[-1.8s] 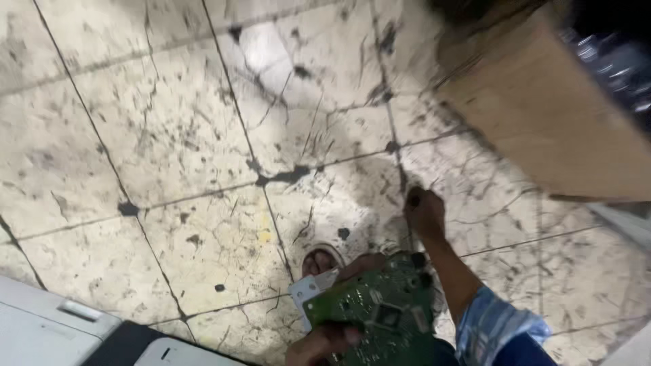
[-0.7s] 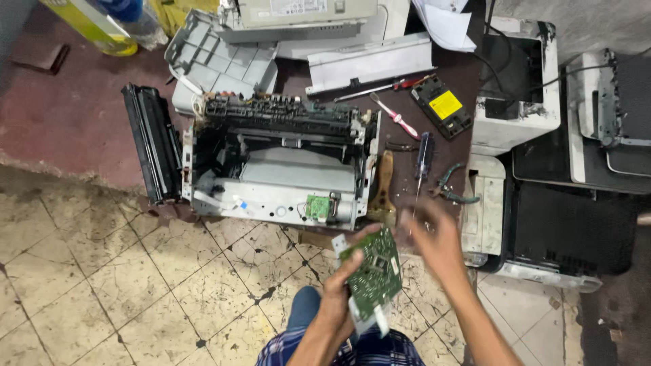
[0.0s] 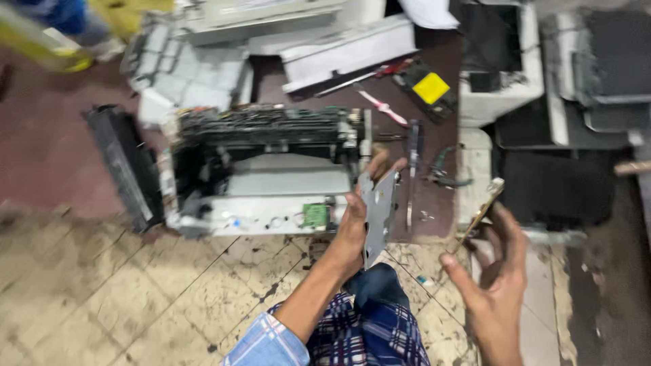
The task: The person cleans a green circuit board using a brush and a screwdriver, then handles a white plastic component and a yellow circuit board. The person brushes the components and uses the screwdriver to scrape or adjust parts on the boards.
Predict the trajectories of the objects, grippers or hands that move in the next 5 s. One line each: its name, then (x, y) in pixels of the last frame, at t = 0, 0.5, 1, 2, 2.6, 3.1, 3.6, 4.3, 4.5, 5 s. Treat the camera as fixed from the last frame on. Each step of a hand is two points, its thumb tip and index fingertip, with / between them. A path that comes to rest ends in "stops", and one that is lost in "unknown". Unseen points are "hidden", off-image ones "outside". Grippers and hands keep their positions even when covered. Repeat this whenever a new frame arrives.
green and yellow circuit board: (478, 217) (524, 271) (398, 198) hidden (377, 194) stops
light grey metal mounting plate: (377, 216) (463, 232) (396, 147) (405, 116) (505, 198) (557, 290) (585, 318) (548, 282) (560, 290) (498, 266)
wooden-handled paintbrush: (377, 163) (377, 163) (377, 163) (413, 160) outside outside outside outside outside outside
left hand: (347, 201)/(385, 155) (495, 185)/(487, 175) (378, 103)/(391, 88) (415, 64)/(387, 42) (534, 169)/(501, 132) (626, 254)/(598, 248) (627, 315)/(631, 287) (569, 278)/(574, 249) (584, 288)/(590, 253) (550, 252)/(541, 263)
right hand: (445, 259)/(494, 210) (475, 275)/(521, 260) (368, 221)/(385, 184) (386, 153)/(384, 148) (569, 246)/(580, 236) (622, 337)/(632, 341) (631, 350)/(649, 355) (618, 365)/(636, 362) (638, 342)/outside (579, 323)/(584, 313)

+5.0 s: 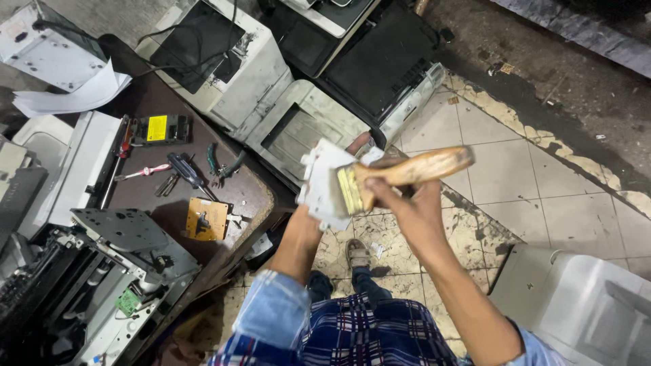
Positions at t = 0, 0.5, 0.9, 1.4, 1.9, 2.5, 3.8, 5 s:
light grey metal mounting plate: (325, 184) (318, 199) (307, 220) (250, 253) (246, 281) (242, 287) (191, 298) (206, 309)
wooden-handled paintbrush: (397, 175) (409, 180) (366, 226) (293, 263) (274, 279) (234, 294) (105, 257) (151, 209)
left hand: (333, 143)/(364, 144) (283, 157)/(362, 150) (292, 170)/(354, 161) (267, 200)/(320, 187) (254, 223)/(291, 198) (255, 222)/(297, 195) (198, 274)/(243, 239) (241, 281)/(245, 267)
right hand: (373, 183)/(379, 167) (375, 197)/(378, 189) (361, 221)/(360, 212) (315, 250)/(306, 230) (310, 253)/(301, 246) (311, 264)/(298, 249) (246, 211)/(238, 180) (229, 214)/(216, 185)

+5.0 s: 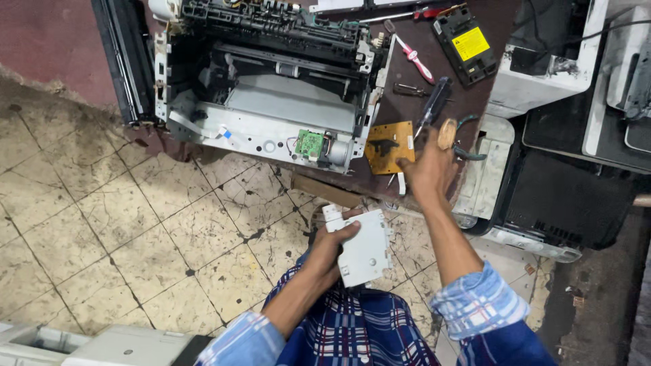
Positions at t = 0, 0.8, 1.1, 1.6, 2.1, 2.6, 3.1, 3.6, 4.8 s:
green and yellow circuit board: (390, 147) (467, 189) (491, 195) (483, 200) (412, 190) (420, 188) (442, 209) (450, 211) (470, 216)
light grey metal mounting plate: (361, 245) (400, 234) (400, 223) (416, 165) (431, 162) stops
wooden-handled paintbrush: (447, 137) (483, 170) (483, 170) (483, 170) (483, 170) (460, 137) outside outside outside
left hand: (358, 227)/(362, 214) (386, 216)/(389, 208) (387, 201)/(376, 186) (434, 163)/(415, 125) (391, 159)/(438, 158) (369, 150)/(441, 140) (443, 214)/(426, 135) (432, 197)/(455, 152) (492, 254)/(450, 149)
right hand: (398, 164)/(424, 136) (484, 210)/(492, 200) (499, 208)/(508, 202) (511, 234)/(504, 219) (450, 215)/(442, 207) (435, 165)/(440, 158) (514, 241)/(592, 245) (526, 260)/(562, 264) (550, 230)/(583, 235)

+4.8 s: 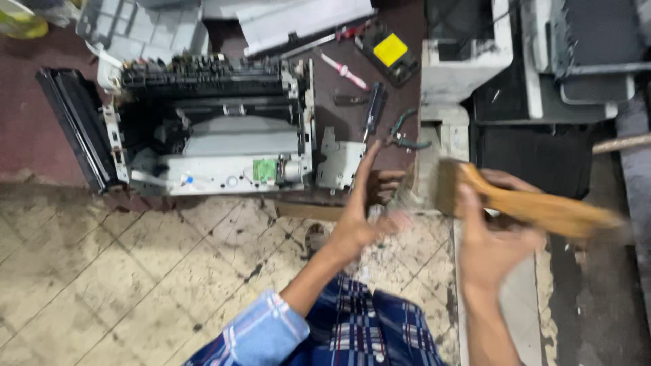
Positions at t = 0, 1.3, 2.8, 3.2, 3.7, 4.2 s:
green and yellow circuit board: (404, 195) (374, 222) (444, 187) (429, 194) (421, 200) (400, 188)
light grey metal mounting plate: (341, 163) (341, 163) (409, 171) (393, 201) (393, 187) (366, 175)
wooden-handled paintbrush: (514, 203) (397, 160) (415, 145) stops
left hand: (416, 221)/(371, 141) (371, 208)/(364, 185) (407, 193)/(363, 132) (377, 179)/(413, 160) (349, 171)/(414, 142) (317, 161)/(399, 135)
right hand: (467, 191)/(492, 187) (403, 170)/(414, 156) (423, 210)/(458, 174) (398, 225)/(447, 174) (391, 241)/(447, 189) (372, 233)/(413, 173)

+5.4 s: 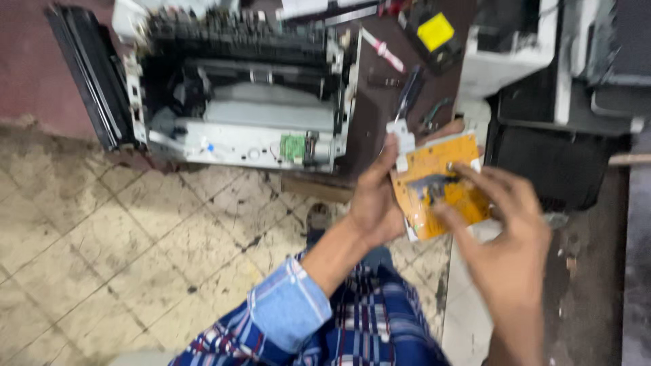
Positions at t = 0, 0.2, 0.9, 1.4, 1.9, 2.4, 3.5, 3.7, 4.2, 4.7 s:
green and yellow circuit board: (442, 187) (443, 194) (450, 184) (457, 193) (457, 200) (445, 196) (455, 197) (459, 203) (464, 199) (448, 201)
light grey metal mounting plate: (412, 168) (408, 173) (414, 202) (411, 199) (424, 190) (412, 166) (403, 170) (420, 193) (413, 181) (397, 167)
left hand: (388, 139)/(458, 136) (414, 179)/(457, 137) (409, 137)/(459, 136) (389, 132)/(463, 146) (395, 141)/(461, 138) (379, 139)/(463, 127) (390, 191)/(463, 155) (456, 261)/(482, 168) (469, 257)/(493, 165) (452, 206)/(477, 159)
right hand: (436, 208)/(461, 168) (466, 200)/(479, 170) (491, 190)/(499, 158) (496, 200)/(498, 173) (437, 223)/(457, 194) (405, 239)/(458, 183) (410, 241)/(470, 190) (415, 245)/(474, 203) (416, 245)/(476, 197) (467, 218)/(495, 190)

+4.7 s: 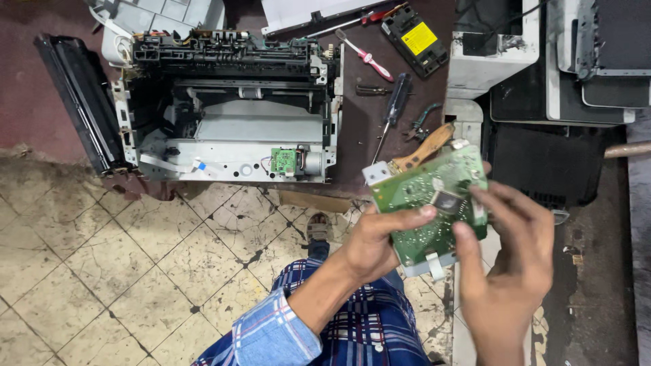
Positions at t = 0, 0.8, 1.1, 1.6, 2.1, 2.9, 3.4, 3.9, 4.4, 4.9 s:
green and yellow circuit board: (431, 206) (412, 191) (349, 216) (304, 209) (303, 200) (373, 208) (389, 208) (412, 191) (408, 191) (406, 196)
light grey metal mounting plate: (379, 175) (363, 153) (306, 187) (256, 191) (253, 183) (337, 188) (360, 194) (391, 183) (384, 180) (383, 182)
small screw: hidden hidden hidden hidden (358, 145) (403, 180) (414, 180) (437, 168) stops
left hand: (433, 212)/(457, 164) (402, 191)/(416, 165) (338, 210)/(350, 196) (287, 217)/(309, 195) (301, 216)/(307, 182) (366, 236)/(376, 203) (381, 240)/(393, 189) (410, 227)/(427, 173) (400, 226)/(417, 182) (398, 228)/(414, 182)
right hand: (451, 222)/(475, 193) (460, 211)/(460, 188) (404, 222)/(395, 209) (368, 144)/(366, 127) (358, 147)/(360, 135) (406, 184)/(411, 172) (419, 187)/(422, 173) (444, 167)/(451, 165) (443, 171)/(444, 161) (441, 169)/(448, 157)

